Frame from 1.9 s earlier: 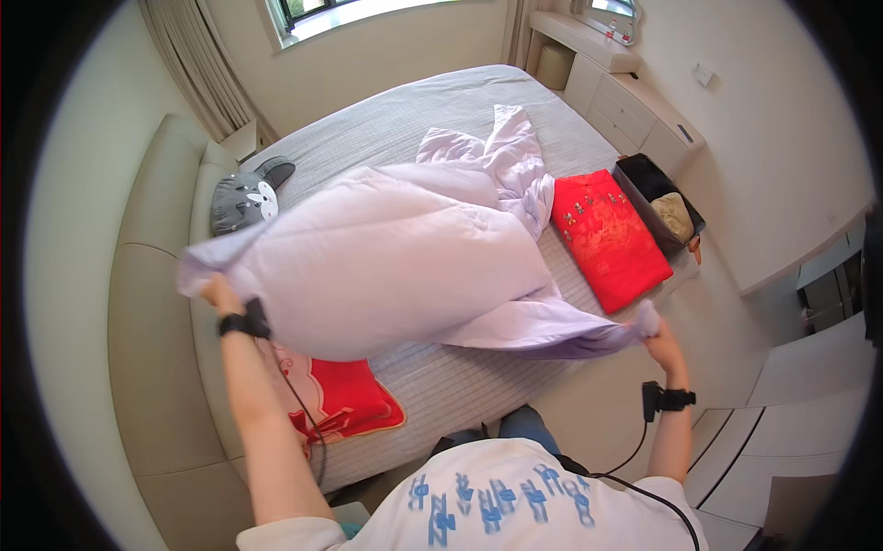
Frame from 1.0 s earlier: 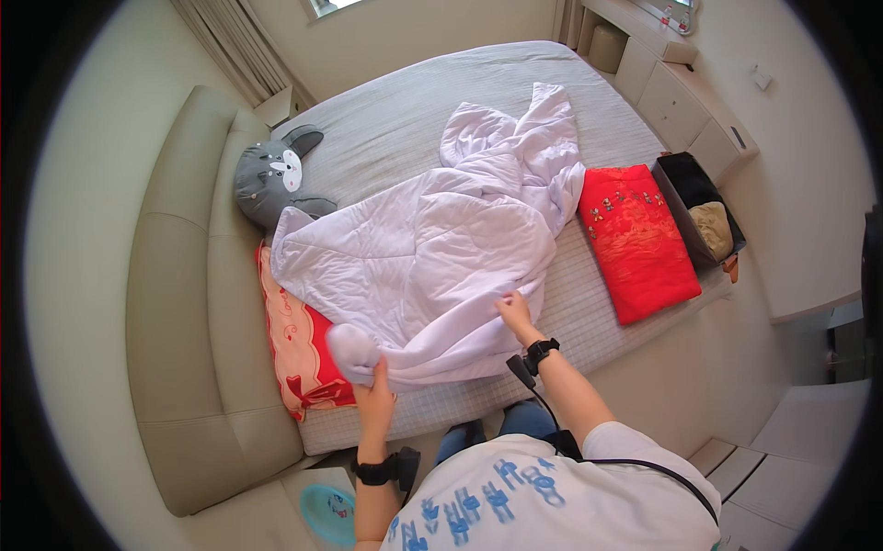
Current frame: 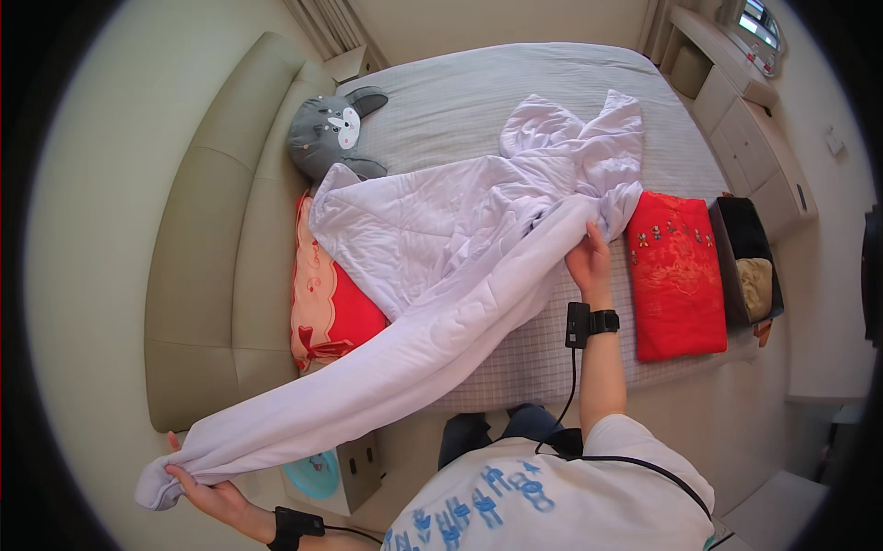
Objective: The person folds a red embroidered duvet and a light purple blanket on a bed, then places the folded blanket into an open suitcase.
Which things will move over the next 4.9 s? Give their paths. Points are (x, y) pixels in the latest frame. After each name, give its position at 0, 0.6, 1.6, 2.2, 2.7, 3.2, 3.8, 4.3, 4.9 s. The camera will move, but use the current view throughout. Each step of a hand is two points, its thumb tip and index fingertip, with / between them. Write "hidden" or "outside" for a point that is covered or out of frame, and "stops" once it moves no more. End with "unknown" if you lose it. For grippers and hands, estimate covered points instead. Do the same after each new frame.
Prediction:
light purple quilted blanket: (462, 262) (452, 259) (468, 234) (455, 257) (505, 243) (504, 271) (517, 269) (497, 265) (470, 252)
left hand: (165, 468)/(167, 442) (158, 493)/(154, 465) (416, 353)/(406, 337) (167, 468)/(171, 452) (259, 352)/(259, 343) (180, 343)/(180, 336) (280, 279)/(280, 279) (408, 347)/(394, 335) (420, 397)/(418, 376)
right hand: (594, 224)/(579, 210) (578, 280)/(554, 277) (465, 311)/(456, 290) (550, 244)/(539, 237) (828, 173)/(815, 148) (665, 329)/(667, 316) (617, 322)/(616, 314) (562, 342)/(563, 340) (528, 289)/(553, 280)

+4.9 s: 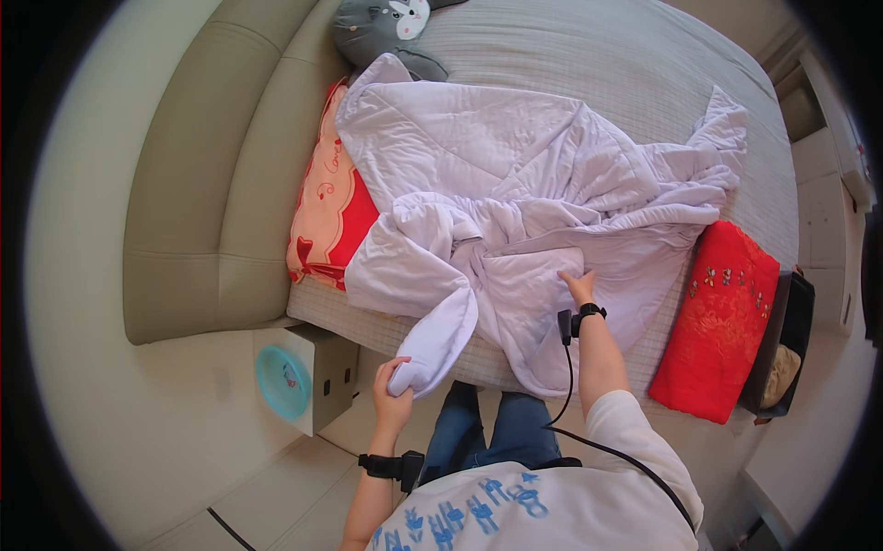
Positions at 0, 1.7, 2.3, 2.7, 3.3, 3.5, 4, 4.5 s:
light purple quilted blanket: (510, 214) (388, 356) (413, 344) (389, 390) outside (357, 543) (434, 379) (471, 325)
left hand: (405, 386)/(408, 362) (389, 440)/(415, 443) (406, 445)/(418, 443) (318, 522)/(326, 507) (163, 463)/(163, 451) (130, 447)/(127, 428) (127, 386)/(124, 368) (245, 347)/(248, 345)
right hand: (560, 271)/(590, 268) (412, 458)/(399, 447) (433, 458)/(424, 454) (518, 392)/(516, 391) unknown

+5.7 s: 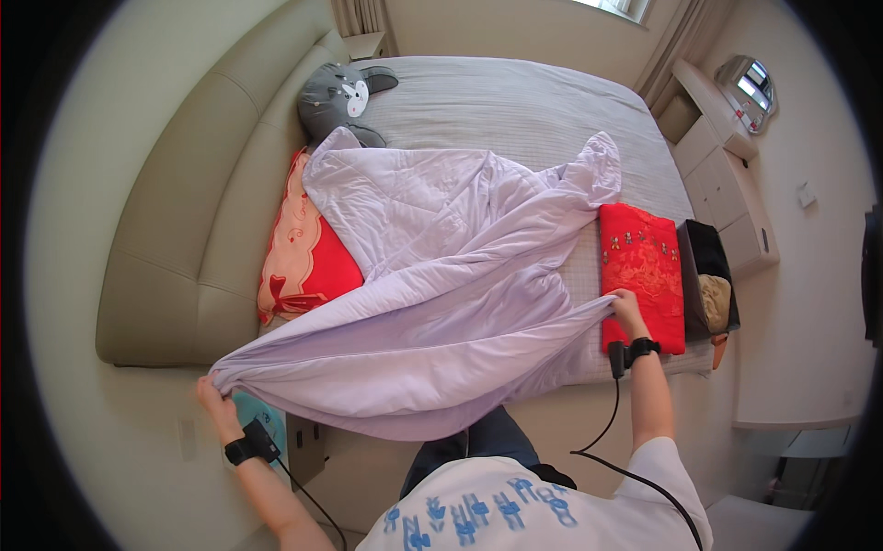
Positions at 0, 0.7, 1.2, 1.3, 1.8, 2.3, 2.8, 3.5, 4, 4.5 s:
light purple quilted blanket: (448, 275) (463, 246) (464, 243) (466, 238) (452, 241) (436, 258) (439, 257) (475, 249) (443, 246) (395, 236)
left hand: (211, 372)/(211, 372) (403, 385)/(396, 373) (405, 396)/(401, 381) (409, 393)/(405, 378) (396, 402)/(396, 386) (404, 416)/(403, 401) (409, 406)/(408, 392) (401, 402)/(398, 386) (390, 398)/(388, 382) (314, 327)/(314, 311)
right hand: (610, 300)/(605, 296) (545, 255)/(542, 263) (552, 243)/(554, 245) (569, 236)/(571, 238) (435, 322)/(425, 321) (553, 264)/(560, 246) (544, 269)/(554, 255) (717, 248)/(722, 252) (604, 197)/(596, 194) (454, 188)/(451, 187)

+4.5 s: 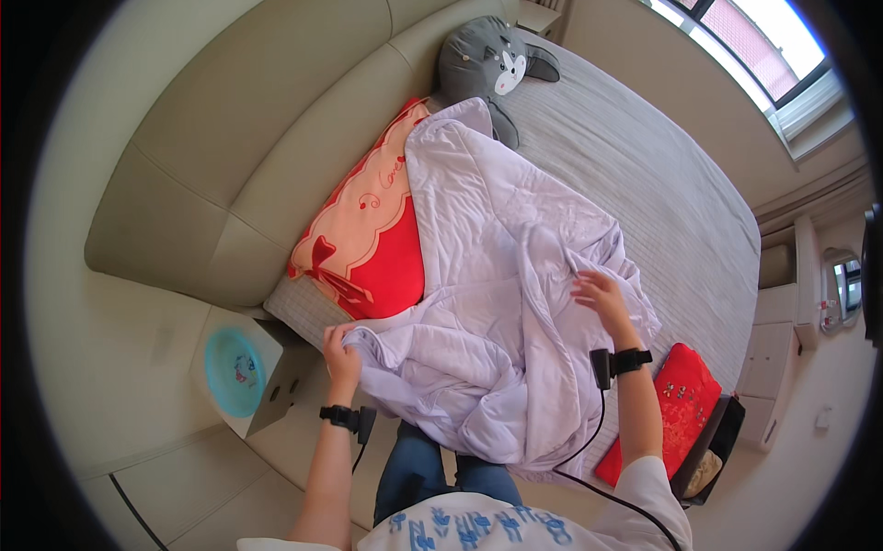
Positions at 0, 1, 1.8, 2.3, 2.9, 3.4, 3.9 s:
light purple quilted blanket: (497, 303) (519, 292) (498, 318) (509, 317) (510, 323) (534, 353) (540, 365)
left hand: (351, 347)/(358, 329) (447, 340)/(439, 345) (395, 359)/(388, 353) (445, 283)/(433, 271) (391, 300)/(391, 300) (430, 371)/(442, 348) (435, 379)/(425, 367)
right hand: (589, 284)/(584, 275) (546, 396)/(542, 391) (515, 382)/(514, 372) (502, 389)/(508, 367) (542, 395)/(551, 384) (551, 406)/(562, 395) (600, 471)/(604, 468)

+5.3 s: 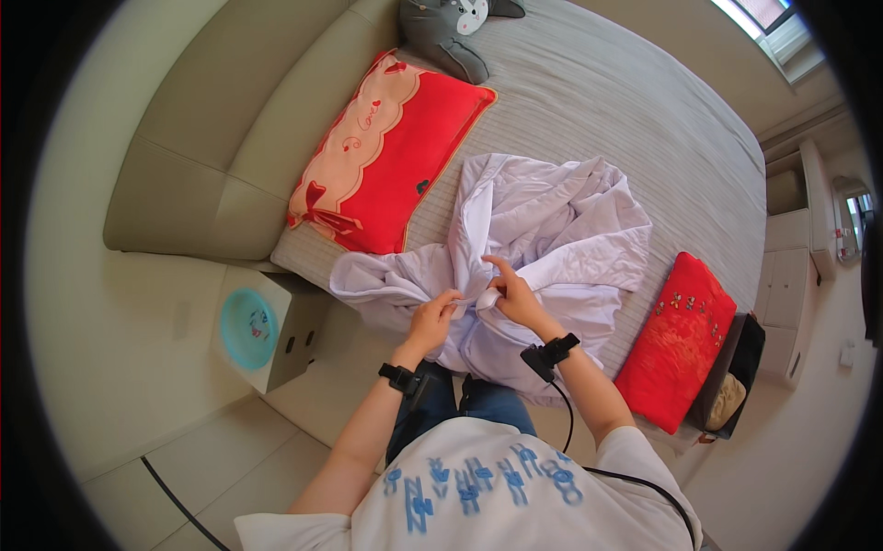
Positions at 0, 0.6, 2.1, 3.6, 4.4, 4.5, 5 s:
light purple quilted blanket: (510, 269) (511, 275) (587, 181) (578, 313) (459, 318) (450, 320) (486, 290)
left hand: (455, 304)/(459, 295) (287, 337)/(276, 318) unknown
right hand: (501, 300)/(487, 284) (762, 197)/(762, 184) (755, 533)/(758, 528) (534, 389)/(542, 365) (573, 312)/(573, 299) (554, 326)/(552, 315) (593, 352)/(596, 350)

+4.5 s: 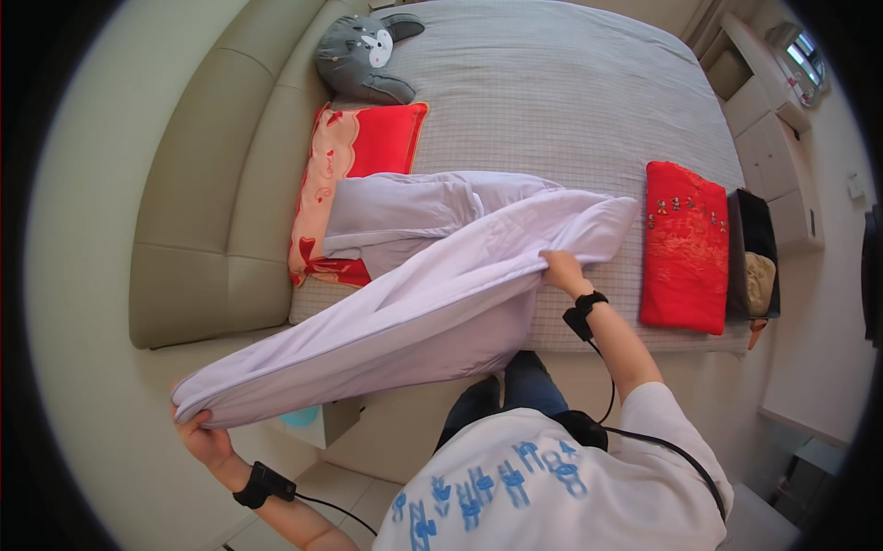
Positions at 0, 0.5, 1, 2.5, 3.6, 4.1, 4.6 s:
light purple quilted blanket: (435, 282) (471, 261) (478, 251) (455, 248) (464, 285) (432, 176) (496, 209)
left hand: (202, 415)/(183, 381) (212, 361)/(207, 354) (187, 377)/(186, 373) (211, 383)/(207, 379) (250, 392)/(245, 383) (149, 250)/(137, 236) (605, 248)/(609, 230)
right hand: (549, 270)/(543, 262) (608, 289)/(611, 287) (597, 275)/(593, 271) (690, 159)/(679, 158) (758, 304)/(755, 307) unknown

